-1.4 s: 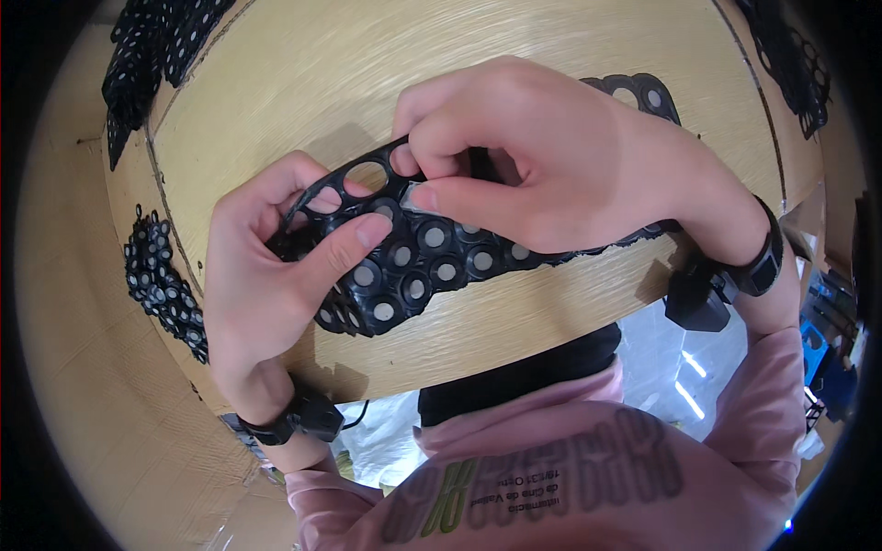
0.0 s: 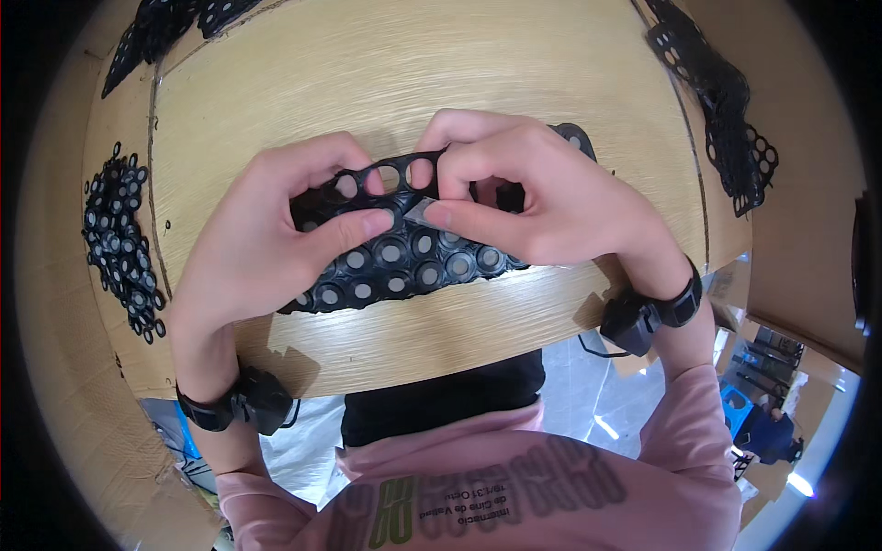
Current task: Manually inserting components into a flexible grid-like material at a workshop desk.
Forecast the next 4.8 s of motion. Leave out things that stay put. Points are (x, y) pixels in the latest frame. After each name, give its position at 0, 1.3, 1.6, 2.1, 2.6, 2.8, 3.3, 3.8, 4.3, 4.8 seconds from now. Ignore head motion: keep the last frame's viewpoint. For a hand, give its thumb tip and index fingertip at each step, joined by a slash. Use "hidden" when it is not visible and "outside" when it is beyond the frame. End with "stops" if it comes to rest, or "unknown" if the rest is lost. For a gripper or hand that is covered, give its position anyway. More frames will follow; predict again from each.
black perforated rubber sheet: (413, 241) (417, 228) (407, 237) (404, 232) (411, 233) (412, 233) (397, 240) (381, 238) stops
thin metal blade: (462, 234) (509, 226) (506, 233) (451, 214) (427, 209) (421, 209) (515, 221) (438, 199) (427, 198) (483, 225)
left hand: (381, 229)/(370, 192) (363, 223)/(342, 193) (393, 232)/(374, 196) (394, 215)/(373, 193) (397, 213)/(366, 206) (395, 210)/(364, 202) (400, 220)/(374, 181) (394, 207)/(375, 189) (402, 205)/(374, 198) (394, 202)/(369, 188)
right hand: (440, 217)/(485, 218) (446, 199)/(485, 195) (451, 213)/(481, 214) (446, 209)/(467, 208) (432, 201)/(445, 198) (426, 197)/(443, 196) (459, 199)/(495, 202) (448, 196)/(485, 201) (441, 196)/(461, 200) (444, 202)/(466, 204)

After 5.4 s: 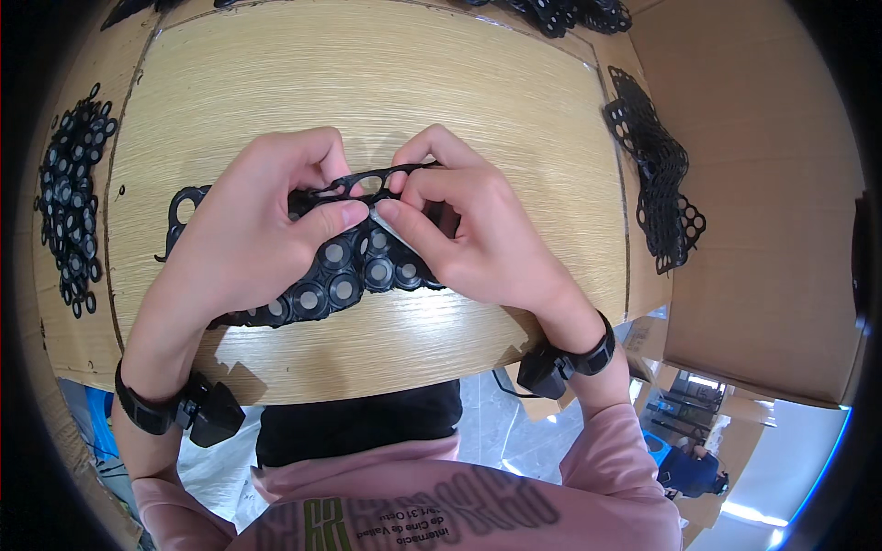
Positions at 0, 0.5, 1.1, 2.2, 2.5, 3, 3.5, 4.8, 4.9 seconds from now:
black perforated rubber sheet: (333, 258) (334, 250) (332, 252) (335, 256) (325, 243) (350, 263) (350, 267) (339, 270) (339, 272)
thin metal blade: (400, 237) (395, 225) (469, 255) (471, 249) (471, 248) (501, 253) (507, 258) hidden hidden
left hand: (356, 216)/(322, 203) (347, 215)/(324, 195) (374, 225)/(362, 200) (371, 219)/(341, 205) (344, 211)/(317, 184) (397, 253)/(403, 195) (396, 244)/(389, 223) (388, 219)/(364, 204) (388, 215)/(364, 203)
right hand: (391, 212)/(417, 228) (397, 204)/(425, 220) (422, 218)/(447, 229) (395, 207)/(422, 216) (423, 204)/(457, 217) (456, 226)/(483, 233) (456, 232)/(470, 237) (422, 210)/(428, 208) (416, 206)/(422, 204)

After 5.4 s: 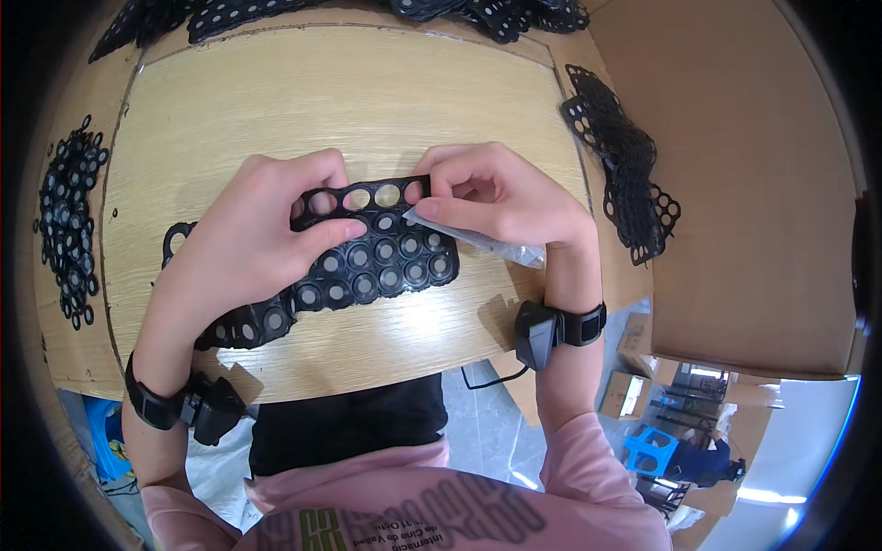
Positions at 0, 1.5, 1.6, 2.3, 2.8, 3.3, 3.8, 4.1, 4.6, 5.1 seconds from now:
thin metal blade: (475, 238) (466, 230) (466, 230) (450, 230) (465, 230) (479, 230) (470, 232) (463, 229) (405, 209) (479, 214)
left hand: (354, 239)/(329, 217) (380, 207)/(367, 192) (379, 206)/(366, 191) (376, 203)/(352, 195) (373, 200)/(354, 196) (374, 210)/(366, 194) (392, 217)/(378, 199) (390, 205)/(372, 190) (390, 200)/(377, 190) (398, 190)/(378, 180)
right hand: (423, 214)/(456, 223) (419, 202)/(438, 209) (419, 202)/(438, 209) (402, 198)/(435, 214) (391, 197)/(418, 202) (426, 206)/(464, 219) (422, 206)/(456, 218) (413, 204)/(443, 215) (399, 195)/(428, 209) (436, 180)/(461, 192)

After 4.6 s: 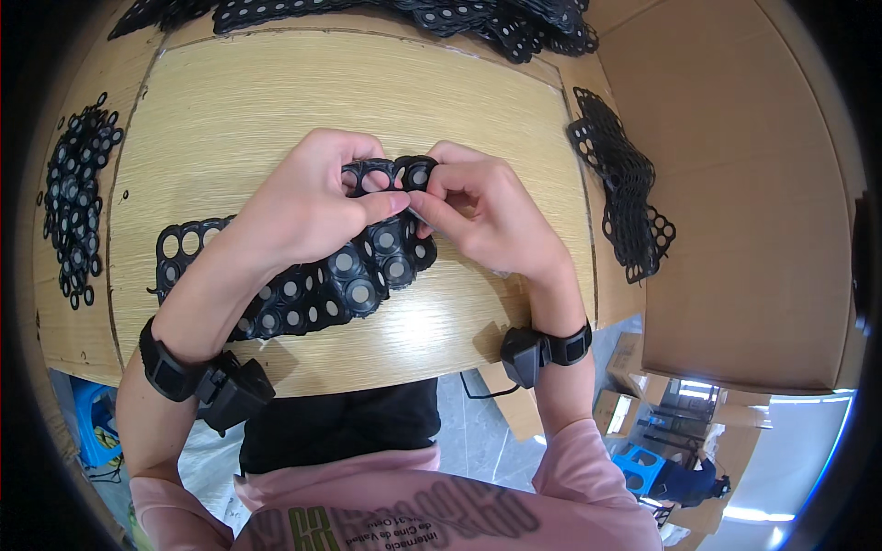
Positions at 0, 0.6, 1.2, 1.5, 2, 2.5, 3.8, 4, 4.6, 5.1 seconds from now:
black perforated rubber sheet: (306, 269) (315, 255) (222, 304) (214, 315) (253, 284) (333, 246) (304, 305) (309, 309) (259, 352) (230, 325)
thin metal blade: (419, 216) (488, 227) (517, 212) (528, 206) stops
left hand: (406, 207)/(394, 197) (412, 198)/(394, 187) (372, 150)/(335, 138) unknown
right hand: (414, 202)/(440, 218) (450, 191)/(472, 204) (526, 160)/(545, 168) (402, 153)/(410, 116) (391, 163)/(422, 159) (261, 207)/(275, 143) (250, 248)/(248, 224) (248, 258)/(238, 239) (256, 234)/(254, 213) (274, 178)/(279, 160)

